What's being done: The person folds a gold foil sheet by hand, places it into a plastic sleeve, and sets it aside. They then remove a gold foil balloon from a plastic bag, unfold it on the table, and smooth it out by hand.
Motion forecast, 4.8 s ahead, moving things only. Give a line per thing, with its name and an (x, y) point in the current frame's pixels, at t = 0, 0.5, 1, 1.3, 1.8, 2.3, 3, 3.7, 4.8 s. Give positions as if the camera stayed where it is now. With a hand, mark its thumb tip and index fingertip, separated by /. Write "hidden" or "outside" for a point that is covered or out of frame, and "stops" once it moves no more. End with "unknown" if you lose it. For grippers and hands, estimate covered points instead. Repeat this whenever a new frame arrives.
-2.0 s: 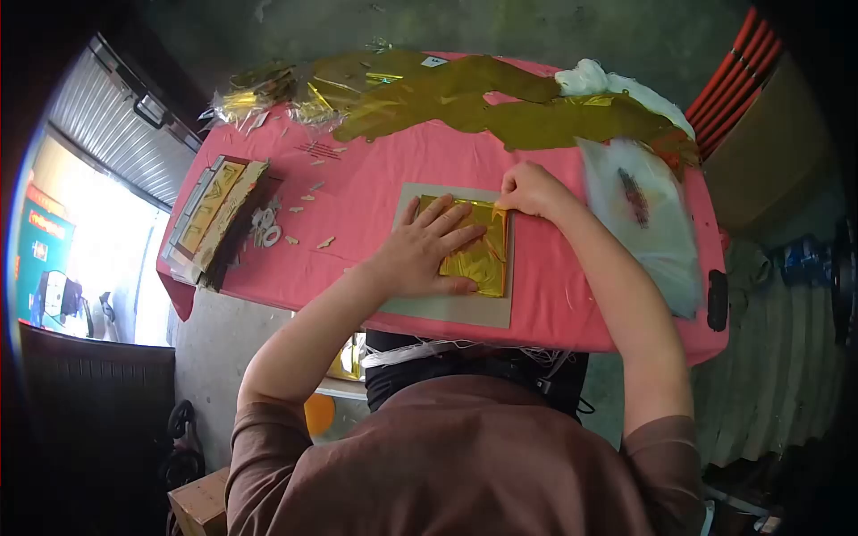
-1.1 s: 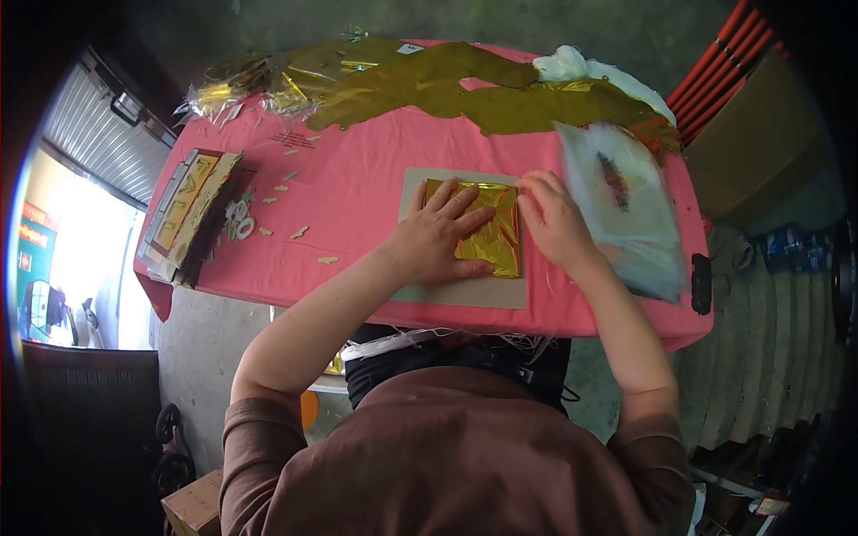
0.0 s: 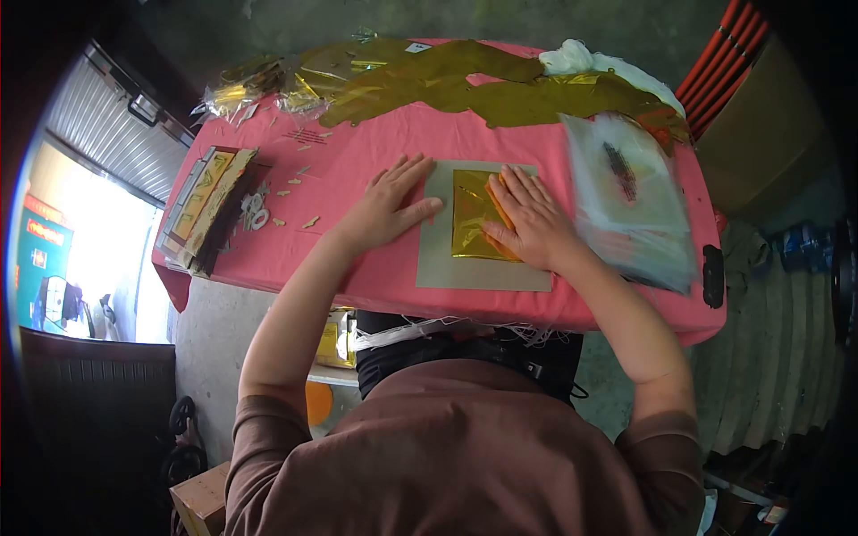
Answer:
folded gold foil sheet: (491, 211) (492, 212) (492, 208) (491, 207) (492, 208) (496, 217) (493, 214) hidden (470, 203)
grey cardboard backing card: (485, 223) (485, 223) (486, 223) (486, 222) (487, 222) (486, 224) (482, 222) hidden (459, 209)
clear plastic sleeve with warning text: hidden (641, 206) (645, 207) (646, 205) (640, 201) (377, 156) (332, 191) (334, 185) (340, 186)
left hand: (441, 215)/(431, 162) (538, 219)/(548, 200) (605, 236)/(604, 220) (613, 214)/(612, 206) (600, 219)/(599, 212) (314, 180)/(319, 170) (427, 267)/(426, 231) (436, 235)/(420, 221) (400, 177)/(390, 170)

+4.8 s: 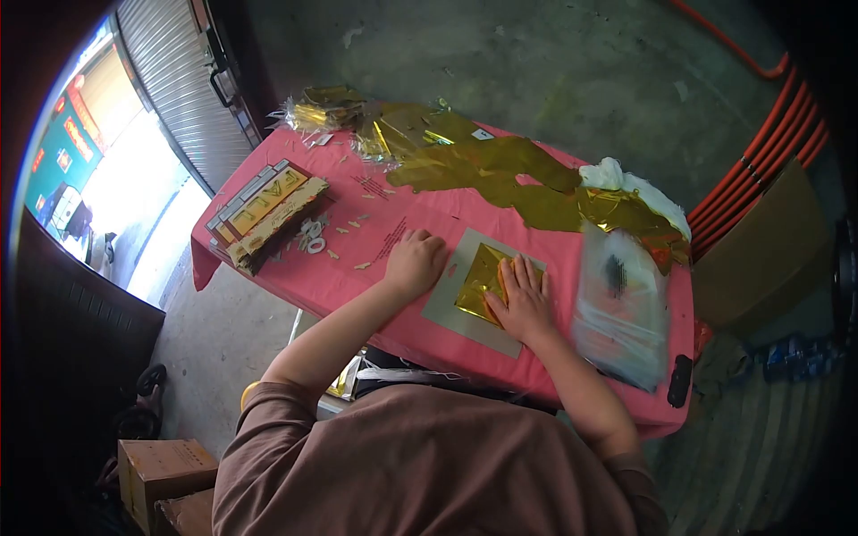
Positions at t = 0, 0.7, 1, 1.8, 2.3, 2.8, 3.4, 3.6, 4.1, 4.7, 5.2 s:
clear plastic sleeve with warning text: (401, 247) (400, 244) (400, 242) (402, 242) (409, 251) (420, 258) (433, 261) (435, 259) (435, 260) (458, 275) (461, 274)
left hand: (447, 253)/(440, 244) (439, 256)/(435, 248) (439, 260)/(437, 253) (437, 258)/(438, 250) (449, 266)/(447, 258) (465, 274)/(464, 265) (475, 284)/(479, 274) (474, 280)/(478, 272) (474, 283)/(477, 273) (497, 298)/(501, 288) (493, 311)/(500, 269)

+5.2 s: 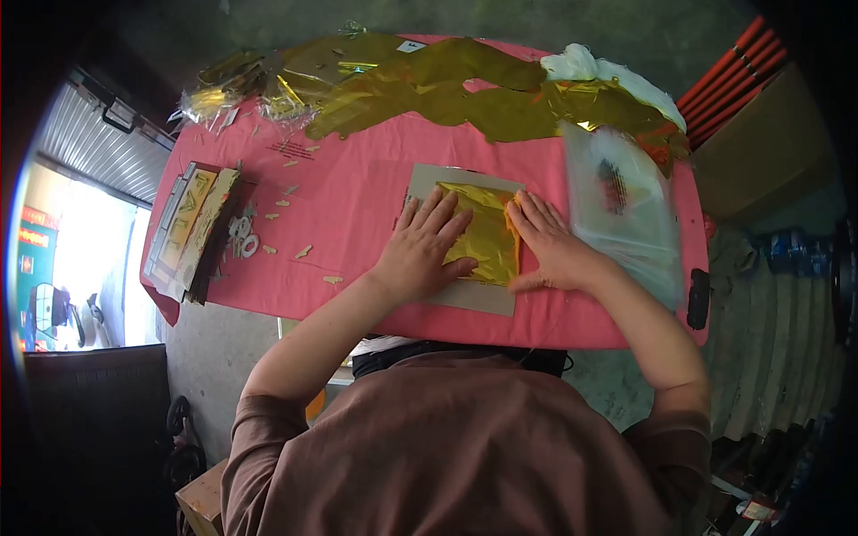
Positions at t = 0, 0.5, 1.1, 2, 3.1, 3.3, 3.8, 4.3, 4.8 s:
folded gold foil sheet: (476, 233) (463, 232) (459, 228) (454, 226) (421, 212) (420, 212) (408, 222) stops
grey cardboard backing card: (461, 239) (454, 234) (446, 232) (442, 229) (412, 216) (411, 219) (402, 228) stops
right hand: (514, 290)/(514, 201) (504, 290)/(503, 203) (491, 289)/(504, 203) unknown

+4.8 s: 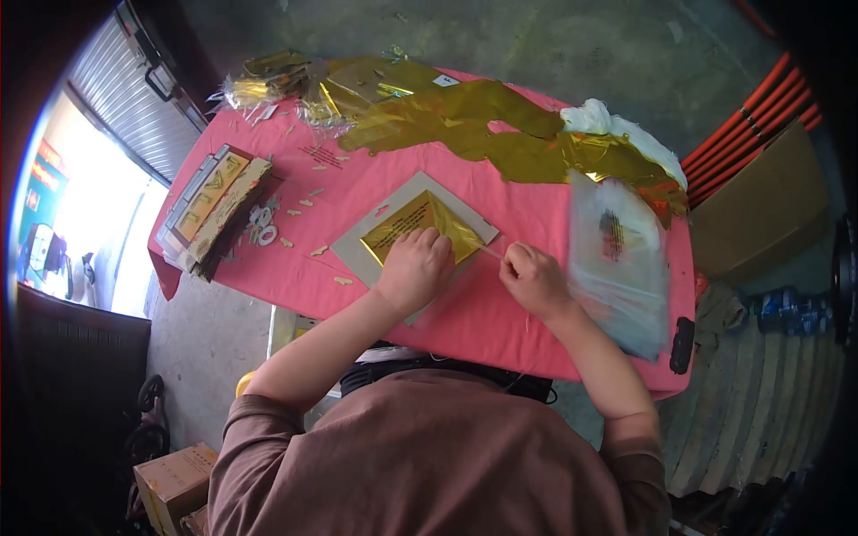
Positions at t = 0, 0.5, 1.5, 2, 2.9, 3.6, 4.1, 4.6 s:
grey cardboard backing card: (416, 247) (415, 246) (412, 248) (405, 238) (406, 239) (404, 239) (418, 228) (426, 225)
clear plastic sleeve with warning text: (418, 248) (418, 249) (414, 249) (404, 239) (408, 241) (406, 241) (418, 231) (427, 228)
left hand: (447, 256)/(440, 254) (449, 261)/(443, 259) (477, 335)/(477, 302) (474, 342)/(481, 300) (386, 283)/(384, 252) (399, 280)/(398, 255) (413, 278)/(419, 252) (415, 275)/(424, 252)
right hand: (506, 264)/(512, 266) (494, 249)/(495, 245) (480, 268)/(486, 265) (474, 258)/(481, 260) (441, 294)/(437, 253) (441, 309)/(433, 258) (466, 281)/(463, 265) (451, 284)/(450, 278)

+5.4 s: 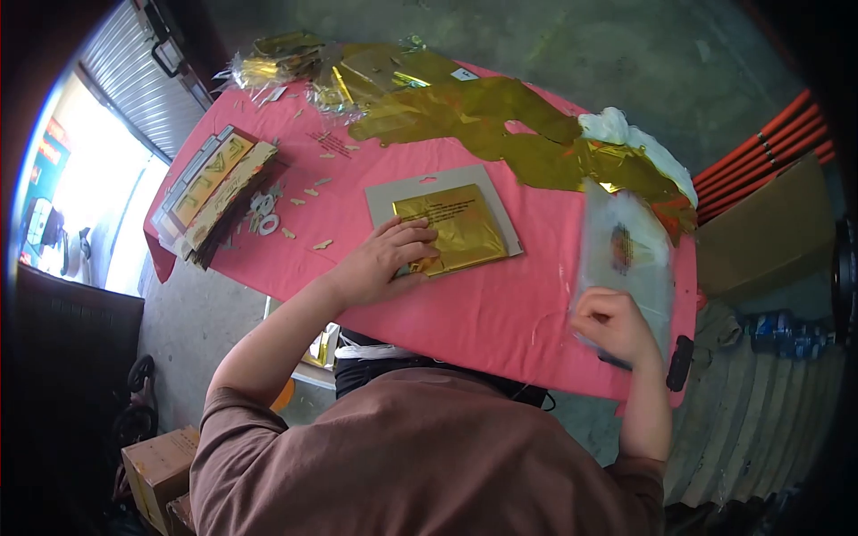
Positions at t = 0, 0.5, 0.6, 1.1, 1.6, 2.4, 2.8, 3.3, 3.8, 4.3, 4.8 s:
folded gold foil sheet: (449, 230) (449, 243) (448, 244) (446, 244) (441, 243) (430, 259) (327, 271) (272, 363) (296, 330) hidden hidden
grey cardboard backing card: (444, 224) (443, 236) (443, 237) (440, 237) (437, 237) (424, 252) (318, 257) (270, 360) (294, 328) hidden hidden
clear plastic sleeve with warning text: (444, 226) (443, 238) (443, 239) (440, 237) (437, 237) (424, 252) (318, 257) (270, 360) (294, 328) hidden hidden
left hand: (420, 279)/(435, 254) (405, 308)/(420, 287) (405, 313)/(418, 290) (403, 283)/(402, 276) (374, 281)/(375, 264) (335, 337)/(330, 328) (284, 332)/(291, 326) (265, 376)/(266, 376) (310, 326)/(306, 325) (316, 344)/(313, 340) (375, 154)/(368, 136)
right hand: (576, 318)/(588, 319) (528, 292)/(518, 283) (523, 292)/(517, 284) (512, 260)/(518, 264) (520, 263)/(524, 254) (450, 346)/(453, 279) (430, 352)/(422, 288) unknown

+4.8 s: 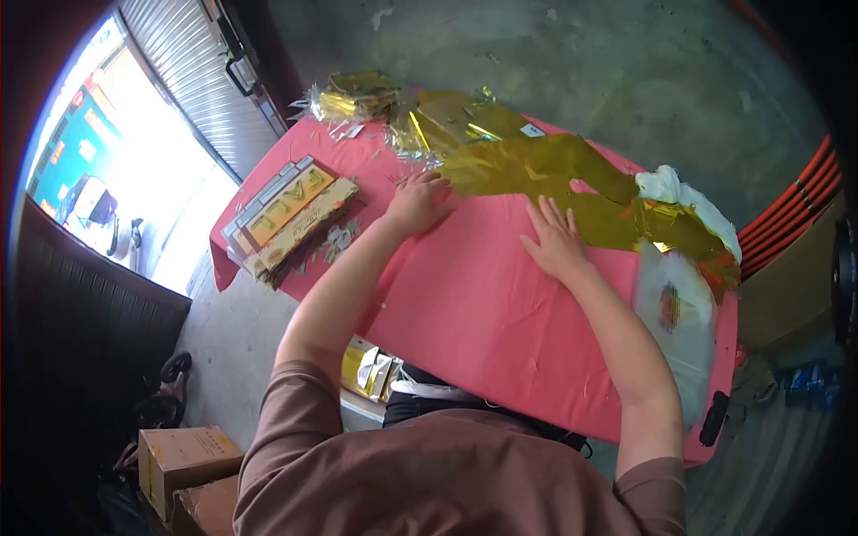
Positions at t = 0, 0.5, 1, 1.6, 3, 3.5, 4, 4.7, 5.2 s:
long gold foil balloon: (589, 206) (584, 204) (582, 207) (584, 209) (593, 211) (577, 209) (562, 209) stops
clear plastic bag of gold foil: (432, 131) (431, 137) (431, 131) (426, 126) (443, 134) (481, 139) stops
left hand: (451, 204)/(445, 186) (427, 180)/(417, 172) (433, 167)/(428, 155) (474, 128)/(471, 116) (449, 133)/(450, 113) (546, 261)/(555, 238) stops
right hand: (523, 239)/(531, 206) (536, 230)/(547, 205) (546, 231)/(556, 222) (547, 231)/(557, 223) (545, 227)/(557, 223) (726, 273)/(727, 275) (732, 276)/(733, 286) (752, 247)/(748, 252) (801, 236)/(800, 243)

